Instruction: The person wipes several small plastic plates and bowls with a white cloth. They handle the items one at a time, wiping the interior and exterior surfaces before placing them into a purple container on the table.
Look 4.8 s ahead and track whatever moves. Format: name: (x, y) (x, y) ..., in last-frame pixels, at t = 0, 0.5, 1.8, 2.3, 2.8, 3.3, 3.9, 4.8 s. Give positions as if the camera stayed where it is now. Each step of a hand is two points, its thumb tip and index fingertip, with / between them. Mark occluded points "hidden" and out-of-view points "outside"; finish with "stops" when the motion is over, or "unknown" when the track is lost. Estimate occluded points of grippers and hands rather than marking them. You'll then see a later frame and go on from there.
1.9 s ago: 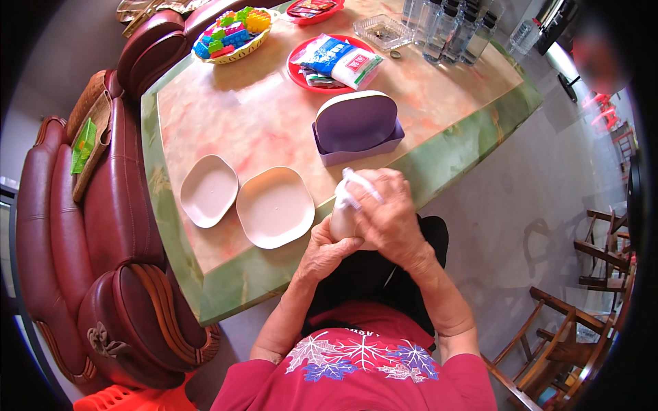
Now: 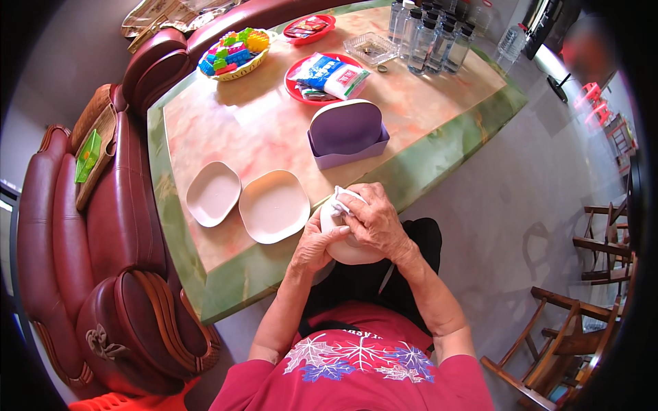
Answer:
white cloth: (342, 203) (378, 203) (357, 192) (353, 227) (337, 229) (376, 232) (382, 214) (364, 229)
beige square plastic plate: (350, 229) (351, 223) (344, 208) (349, 207) (352, 208) (353, 210) (344, 205) (338, 195)
left hand: (348, 231)/(343, 199) (344, 231)/(335, 201) (328, 209)/(335, 193) (325, 209)/(335, 195) (324, 207)/(338, 200) (338, 217)/(340, 199) (330, 219)/(326, 196) (320, 212)/(326, 194)
right hand: (347, 215)/(341, 193) (383, 216)/(379, 192) (363, 207)/(362, 185) (359, 244)/(354, 221) (342, 247)/(328, 232) (379, 247)/(376, 228) (376, 225)/(388, 203) (361, 247)/(368, 220)

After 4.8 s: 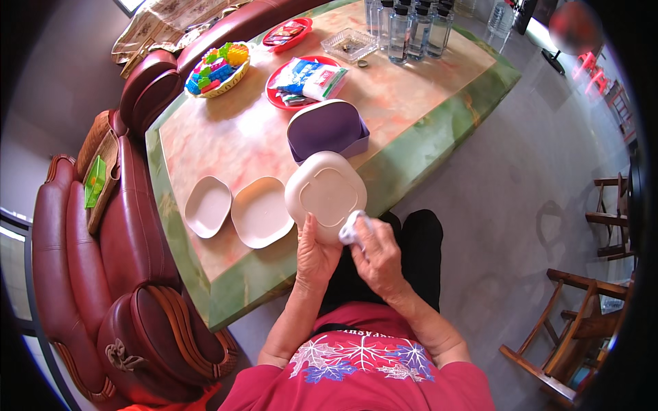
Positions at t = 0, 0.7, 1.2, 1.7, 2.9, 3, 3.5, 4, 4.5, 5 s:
white cloth: (354, 228) (342, 247) (371, 204) (373, 194) (406, 229) (404, 218) (348, 213) (354, 264) (390, 253) (390, 248)
beige square plastic plate: (326, 196) (341, 200) (349, 212) (362, 227) (371, 221) (362, 215) (361, 220) (328, 200) (341, 120) (333, 133)
left hand: (309, 215)/(314, 197) (311, 216)/(324, 201) (342, 233)/(339, 208) (360, 255)/(363, 232) (351, 241)/(360, 215) (340, 233)/(344, 213) (330, 224)/(335, 211) (299, 203)/(296, 189) (309, 124)/(317, 107) (309, 134)/(317, 120)
right hand: (354, 246)/(355, 219) (341, 258)/(330, 246) (369, 226)/(366, 202) (374, 212)/(372, 184) (403, 213)/(401, 203) (399, 210)/(406, 192) (347, 225)/(343, 203) (363, 268)/(357, 257) (389, 257)/(387, 246) (386, 248)/(387, 240)

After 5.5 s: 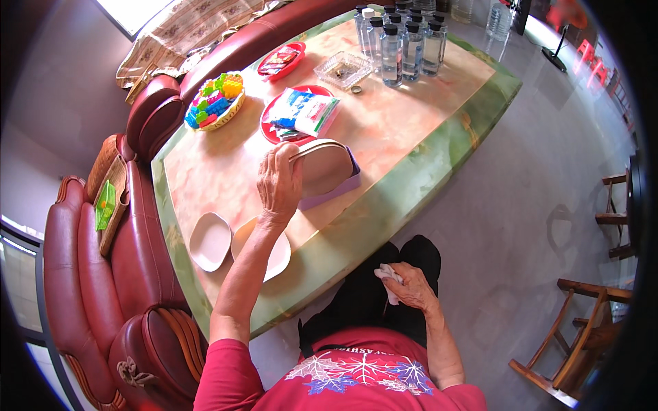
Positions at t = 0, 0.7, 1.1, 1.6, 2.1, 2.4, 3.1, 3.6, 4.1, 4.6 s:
white cloth: (388, 277) (389, 276) (393, 271) (339, 261) (337, 272) (358, 248) (334, 282) (382, 232) (336, 260) (347, 265)
beige square plastic plate: (265, 251) (262, 246) (292, 248) (344, 273) (353, 265) (349, 275) (361, 266) (355, 271) (340, 268) (341, 260)
left hand: (302, 160)/(296, 147) (283, 272)/(276, 262) (297, 275)/(292, 277) (346, 302)/(346, 295) (345, 295)/(344, 285) (336, 295)/(334, 291) (353, 293)/(352, 274) (360, 299)/(357, 276) (346, 298)/(341, 270) (323, 274)/(328, 254)
right hand: (383, 278)/(386, 269) (386, 279)/(387, 266) (389, 270)/(392, 256) (341, 277)/(341, 253) (340, 292)/(338, 265) (357, 264)/(362, 239) (339, 296)/(333, 276) (377, 239)/(380, 223) (336, 278)/(334, 255) (350, 280)/(352, 259)

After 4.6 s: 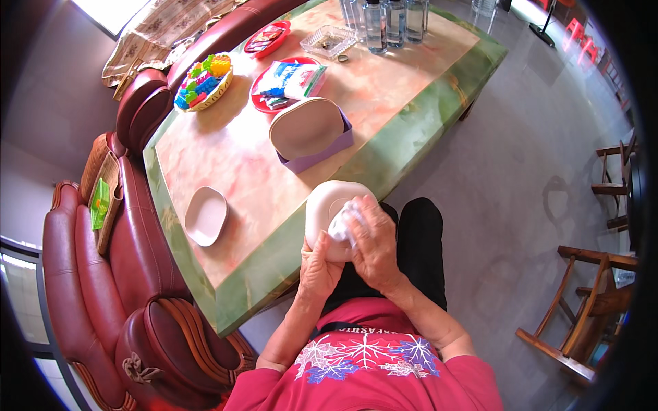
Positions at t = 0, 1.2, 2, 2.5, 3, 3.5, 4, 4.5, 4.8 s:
white cloth: (347, 222) (354, 208) (349, 201) (362, 215) (393, 189) (334, 230) (378, 190) (342, 208) (403, 182)
beige square plastic plate: (339, 219) (350, 229) (341, 224) (357, 240) (357, 230) (347, 211) (344, 220) (349, 205) (357, 208)
left hand: (323, 234)/(326, 216) (365, 256)/(365, 241) (354, 259)/(348, 224) (358, 267)/(362, 237) (366, 256)/(363, 234) (304, 228)/(330, 208) (345, 239)/(336, 213) (320, 227)/(336, 209) (344, 236)/(337, 210)
right hand: (350, 238)/(350, 214) (355, 224)/(354, 202) (347, 224)/(347, 195) (356, 239)/(358, 207) (397, 195)/(387, 185) (336, 246)/(333, 222) (379, 203)/(385, 178) (346, 229)/(345, 203) (403, 186)/(405, 172)

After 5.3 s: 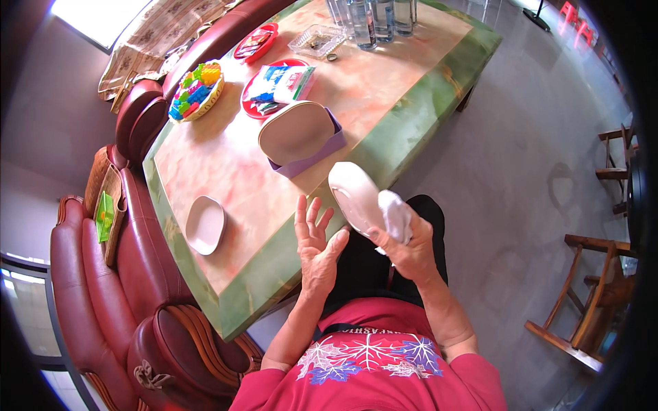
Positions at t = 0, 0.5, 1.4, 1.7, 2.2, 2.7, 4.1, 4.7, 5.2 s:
white cloth: (394, 215) (334, 265) (313, 213) (307, 201) (336, 199) (328, 195) (319, 231) (319, 237) (359, 213)
beige square plastic plate: (357, 198) (336, 229) (335, 206) (334, 216) (323, 206) (323, 204) (331, 203) (330, 199) (334, 203)
left hand: (347, 231)/(301, 197) (302, 246)/(328, 210) (296, 215)/(315, 194) (311, 213)/(308, 192) (304, 214)/(296, 195) (304, 212)/(299, 192) (306, 212)/(299, 191) (308, 214)/(304, 201) (308, 209)/(307, 197)
right hand: (370, 233)/(377, 204) (335, 276)/(328, 254) (320, 230)/(311, 201) (321, 208)/(308, 192) (349, 211)/(342, 198) (341, 200)/(335, 190) (328, 252)/(319, 234) (328, 244)/(318, 224) (373, 218)/(362, 200)

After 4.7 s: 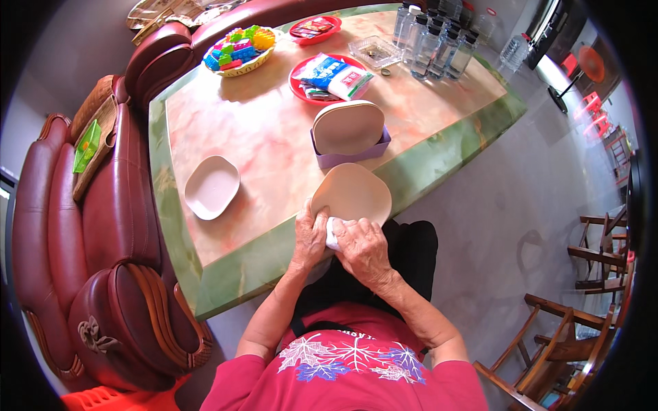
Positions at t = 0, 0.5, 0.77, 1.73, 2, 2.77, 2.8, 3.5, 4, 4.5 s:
white cloth: (334, 233) (377, 221) (340, 244) (337, 240) (370, 230) (354, 242) (360, 238) (344, 243) (382, 201) (361, 192)
left hand: (325, 209)/(324, 195) (329, 204)/(329, 192) (326, 205)/(325, 193) (327, 207)/(322, 193) (332, 207)/(332, 193) (329, 209)/(328, 192) (329, 209)/(328, 193) (330, 208)/(327, 194) (333, 210)/(332, 197) (338, 213)/(336, 198)
right hand: (339, 243)/(338, 221) (389, 229)/(384, 210) (349, 253)/(345, 232) (346, 250)/(344, 230) (381, 234)/(373, 216) (366, 245)/(360, 229) (371, 242)/(365, 227) (353, 255)/(350, 231) (393, 209)/(388, 190) (366, 208)/(362, 181)

